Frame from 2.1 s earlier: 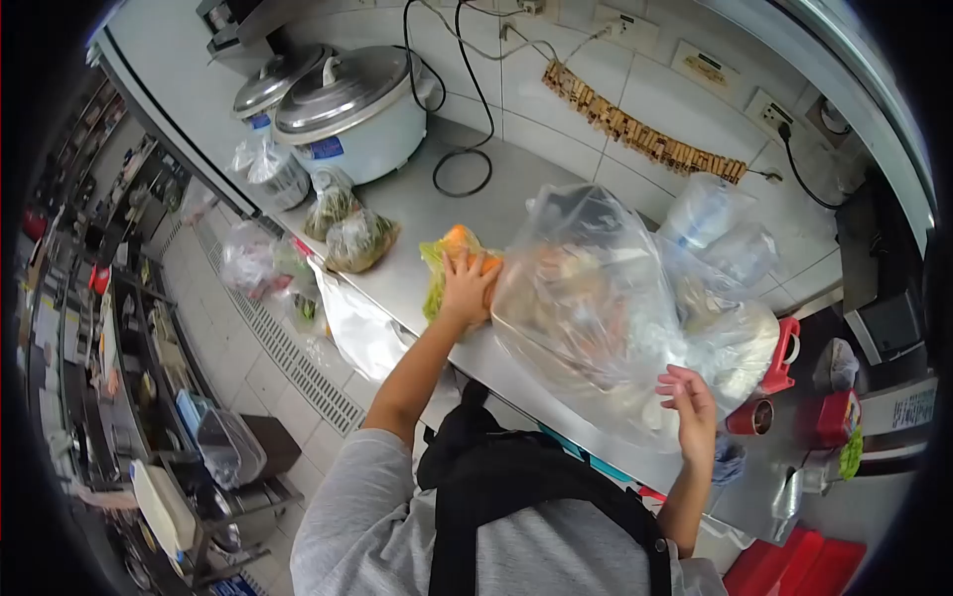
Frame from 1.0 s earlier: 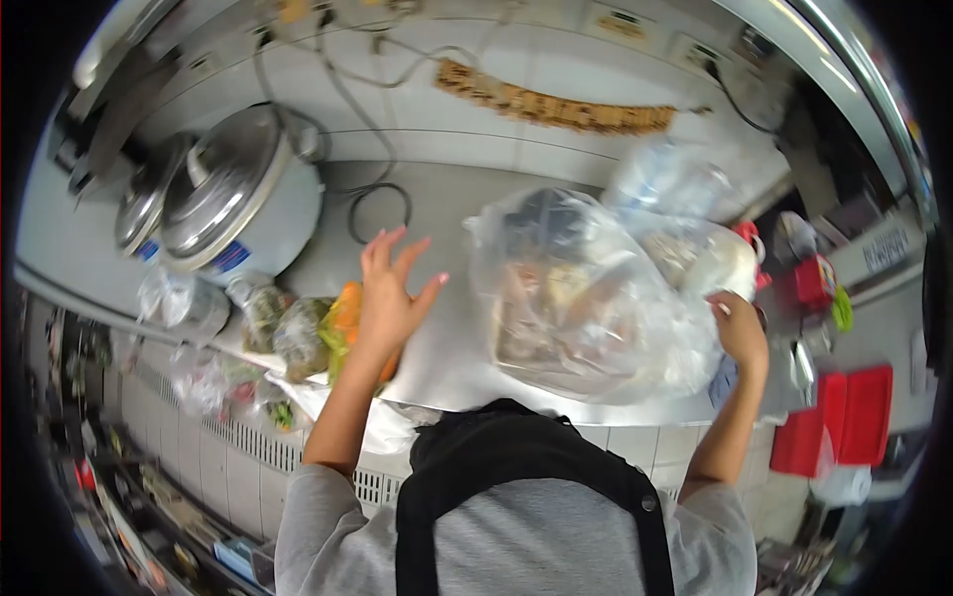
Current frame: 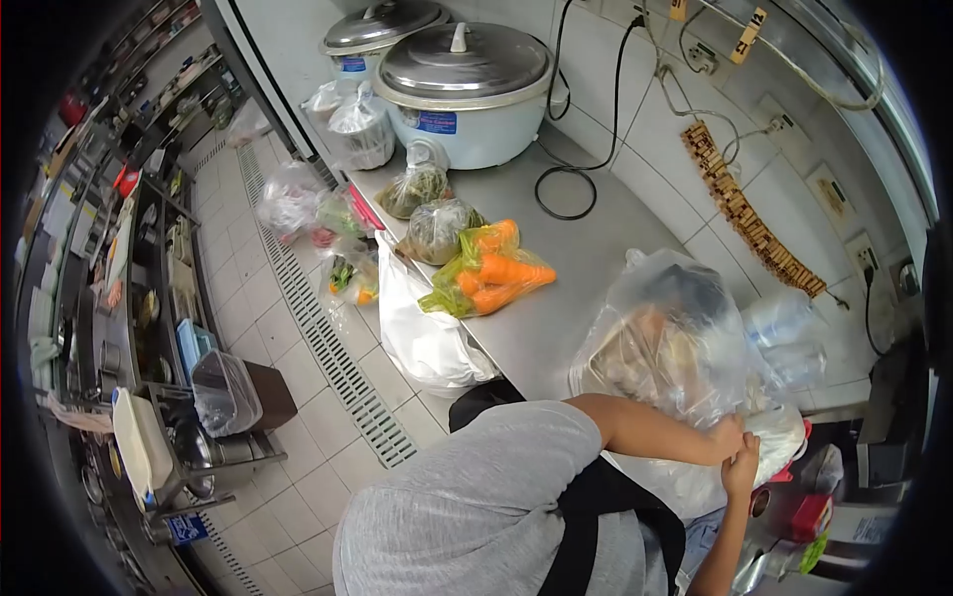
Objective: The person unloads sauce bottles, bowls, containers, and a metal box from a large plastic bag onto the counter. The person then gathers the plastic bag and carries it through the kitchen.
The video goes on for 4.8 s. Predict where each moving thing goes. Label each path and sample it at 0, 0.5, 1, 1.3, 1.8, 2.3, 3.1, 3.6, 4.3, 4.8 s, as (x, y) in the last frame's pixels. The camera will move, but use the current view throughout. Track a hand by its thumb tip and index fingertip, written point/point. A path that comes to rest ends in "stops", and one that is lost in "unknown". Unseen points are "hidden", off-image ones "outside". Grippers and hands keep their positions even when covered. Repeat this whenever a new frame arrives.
large clear plastic bag: (677, 365) (679, 369) (682, 372) (679, 377) (670, 395) (683, 399) (654, 382) stops
stack of cups in a blue-printed bag: (777, 319) (777, 319) (777, 319) (777, 319) (777, 319) (777, 319) (775, 334) (710, 249) (577, 200) (578, 192)
small translucent bag of plastic containers: (789, 362) (789, 362) (789, 362) (789, 362) (789, 362) (789, 362) (804, 359) (767, 328) (643, 208) (649, 164)
left hand: (724, 445)/(724, 438) (735, 430)/(735, 422) (729, 428)/(729, 421) (709, 468)/(724, 452) (657, 526)/(670, 532) (720, 463)/(737, 444) (786, 338)/(799, 315) (741, 233)/(741, 221) (604, 184)/(584, 144) (542, 136)/(516, 140)
right hand: (729, 453)/(734, 442) (745, 473)/(753, 466) (779, 474)/(773, 473) (806, 475)/(808, 463) (802, 404)/(800, 390) (796, 444)/(805, 445) (818, 341)/(823, 359) (789, 303)/(795, 309) (671, 169)/(682, 169) (587, 161)/(595, 166)

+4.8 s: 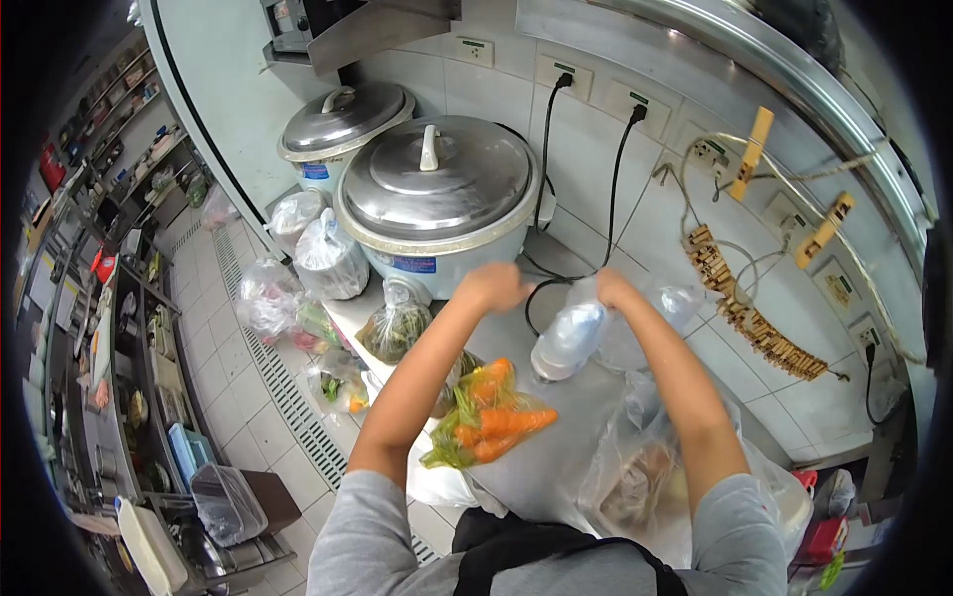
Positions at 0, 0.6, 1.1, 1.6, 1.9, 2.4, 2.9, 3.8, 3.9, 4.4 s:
stack of cups in a blue-printed bag: (570, 337) (570, 337) (570, 337) (570, 337) (570, 337) (570, 337) (570, 337) (570, 337) (570, 337) (520, 268)
small translucent bag of plastic containers: (652, 320) (652, 320) (652, 320) (652, 320) (652, 320) (652, 320) (652, 320) (609, 285) (584, 263) (555, 266)
left hand: (537, 291)/(507, 291) (413, 318)/(412, 329) (321, 184)/(319, 188) (339, 170)/(342, 169) (338, 175)/(340, 180) (328, 205)/(328, 203) (378, 224)/(378, 220) (561, 282)/(563, 242) (594, 335)/(579, 262) (527, 278)/(508, 241)
right hand: (583, 292)/(591, 294) (572, 276)/(572, 278) (552, 195)/(545, 215) (550, 195)/(544, 212) (550, 189)/(542, 203) (546, 166)/(538, 177) (553, 235)/(558, 247) (611, 250)/(617, 242) (589, 234)/(596, 228) (535, 204)/(571, 194)

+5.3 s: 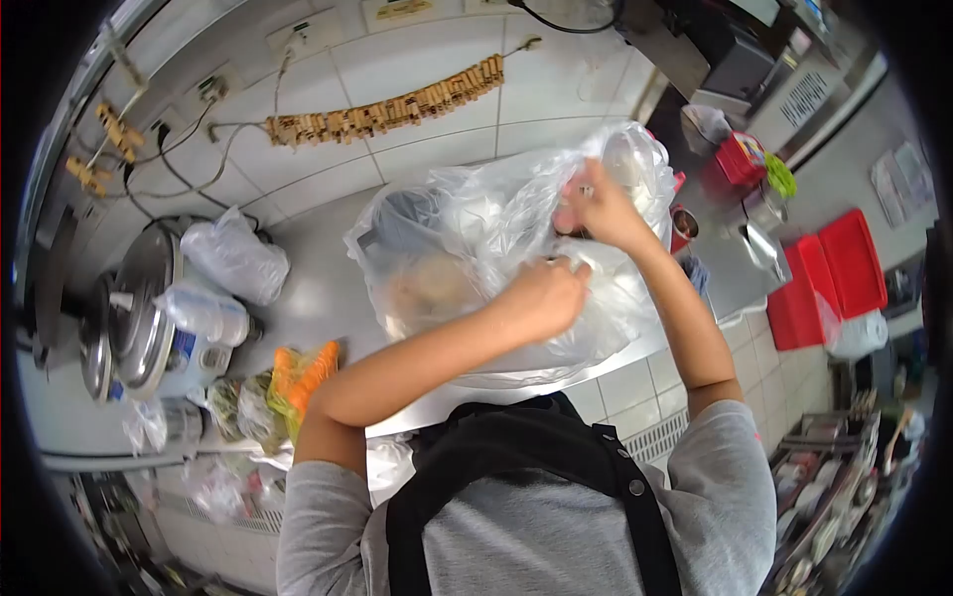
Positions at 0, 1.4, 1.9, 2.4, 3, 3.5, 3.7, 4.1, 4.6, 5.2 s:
large clear plastic bag: (514, 268) (468, 249) (469, 275) (464, 256) (469, 227) (494, 271) stops
small translucent bag of plastic containers: (238, 258) (238, 258) (238, 258) (238, 258) (238, 258) (238, 258) (238, 258) (234, 277) (238, 279) (230, 288)
steel thermos jug with black lid: (405, 226) (405, 226) (405, 226) (409, 227) (374, 189) (264, 247) (248, 262) (270, 224) (226, 231) (233, 241)
left hand: (585, 306)/(579, 285) (376, 352)/(352, 267) (357, 384)/(378, 345) (341, 213)/(358, 213) (317, 119)/(359, 122) (284, 253)/(284, 254) (198, 217)/(181, 218) (214, 254)/(203, 245) (221, 265)/(207, 248) (201, 263)/(199, 247)
right hand: (566, 191)/(572, 172) (397, 253)/(374, 243) (373, 259)/(361, 243) (370, 245)/(371, 253) (372, 213)/(358, 233) (274, 179)/(288, 203) (244, 199)/(253, 210) (275, 192)/(284, 203) (233, 212)/(238, 217) (260, 249)/(267, 242)

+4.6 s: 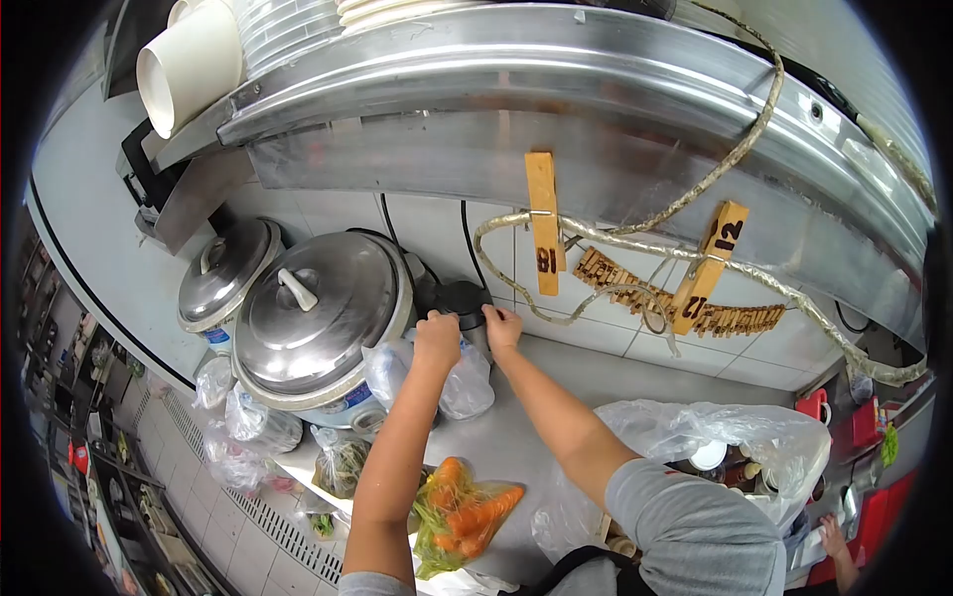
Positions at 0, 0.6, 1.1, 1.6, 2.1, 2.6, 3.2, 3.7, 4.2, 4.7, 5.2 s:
small clear bag of brown food: (688, 537) (688, 537) (700, 533) (770, 546) (768, 552) (781, 562) stops
left hand: (455, 355)/(447, 327) (440, 343)/(446, 324) (703, 551)/(711, 531) (698, 545)/(701, 534) (675, 553)/(675, 550) unknown
right hand: (487, 303)/(486, 310) (600, 436)/(594, 421) (697, 552)/(716, 519) (777, 548)/(792, 528) (769, 547)/(775, 540) unknown

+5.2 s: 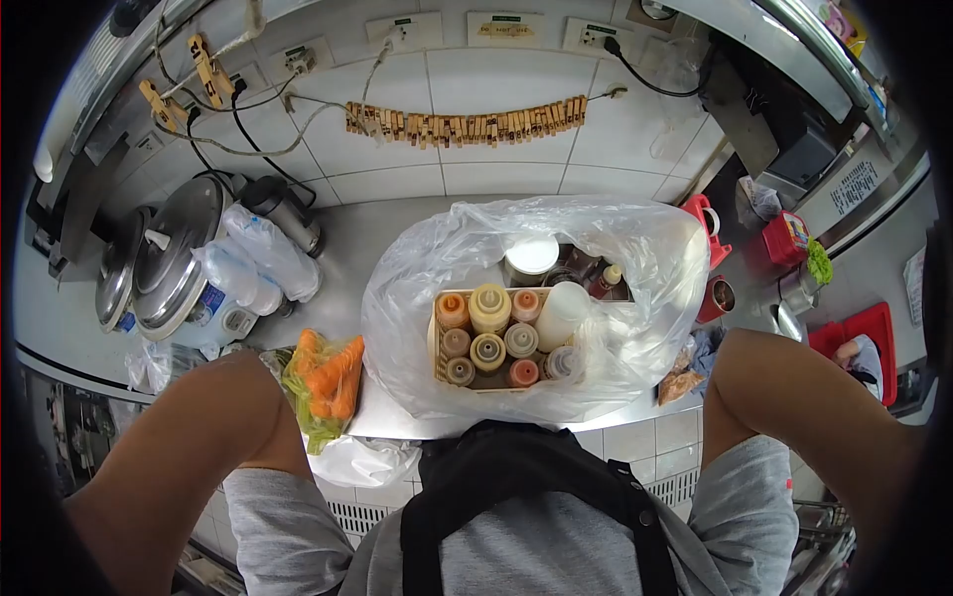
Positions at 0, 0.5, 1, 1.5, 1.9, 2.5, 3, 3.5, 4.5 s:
large clear plastic bag: (536, 308) (536, 308) (536, 308) (536, 308) (536, 308) (536, 308) (536, 308) (555, 311) (507, 296)
large translucent white squeeze bottle: (561, 314) (559, 315) (604, 310) (640, 420) (685, 423) (611, 317) (561, 313) (448, 285) (448, 285)

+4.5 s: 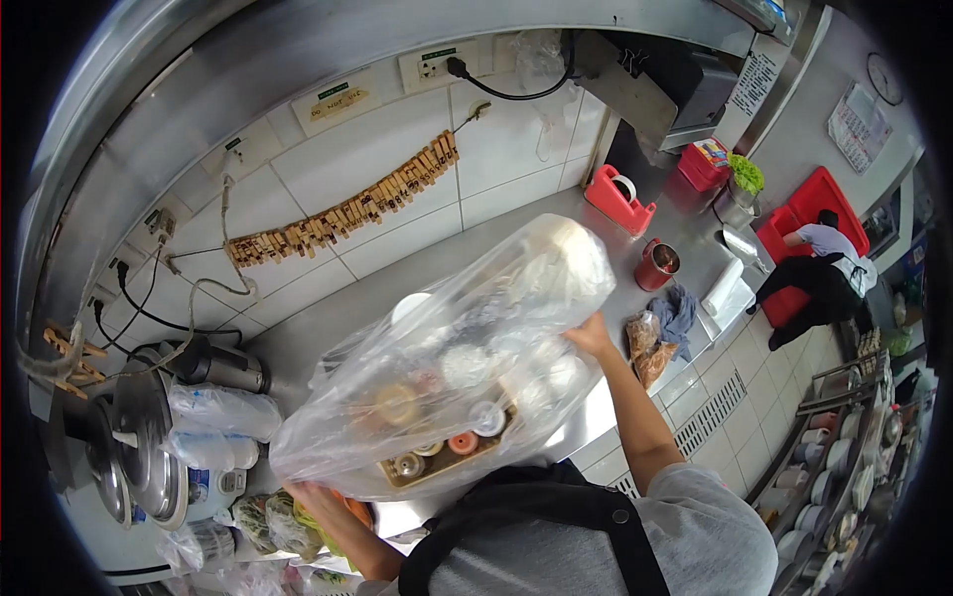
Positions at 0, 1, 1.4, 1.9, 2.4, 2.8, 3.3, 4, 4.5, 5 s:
large clear plastic bag: (454, 365) (375, 452) (411, 438) (417, 436) (443, 414) (454, 408) stops
white basket of stacked white bowls: (548, 372) (548, 372) (548, 372) (548, 372) (548, 372) (489, 372) (505, 378) (537, 415) (624, 397) (627, 260)
left hand: (274, 453)/(280, 432) (440, 456)/(428, 440) (436, 372)/(411, 349) (563, 467)/(560, 453) (468, 434)/(467, 433) (485, 434)/(472, 429) (485, 432)/(482, 438) (502, 466)/(504, 470) (547, 441)/(547, 446) (583, 225)/(576, 224)
right hand: (557, 332)/(566, 304) (462, 480)/(448, 463) (550, 453)/(561, 432) (541, 412)/(549, 400) (561, 326)/(561, 319) (539, 330)/(538, 327) (545, 325)/(541, 317) (596, 364)/(594, 356) (719, 391)/(723, 382) (665, 310)/(671, 310)

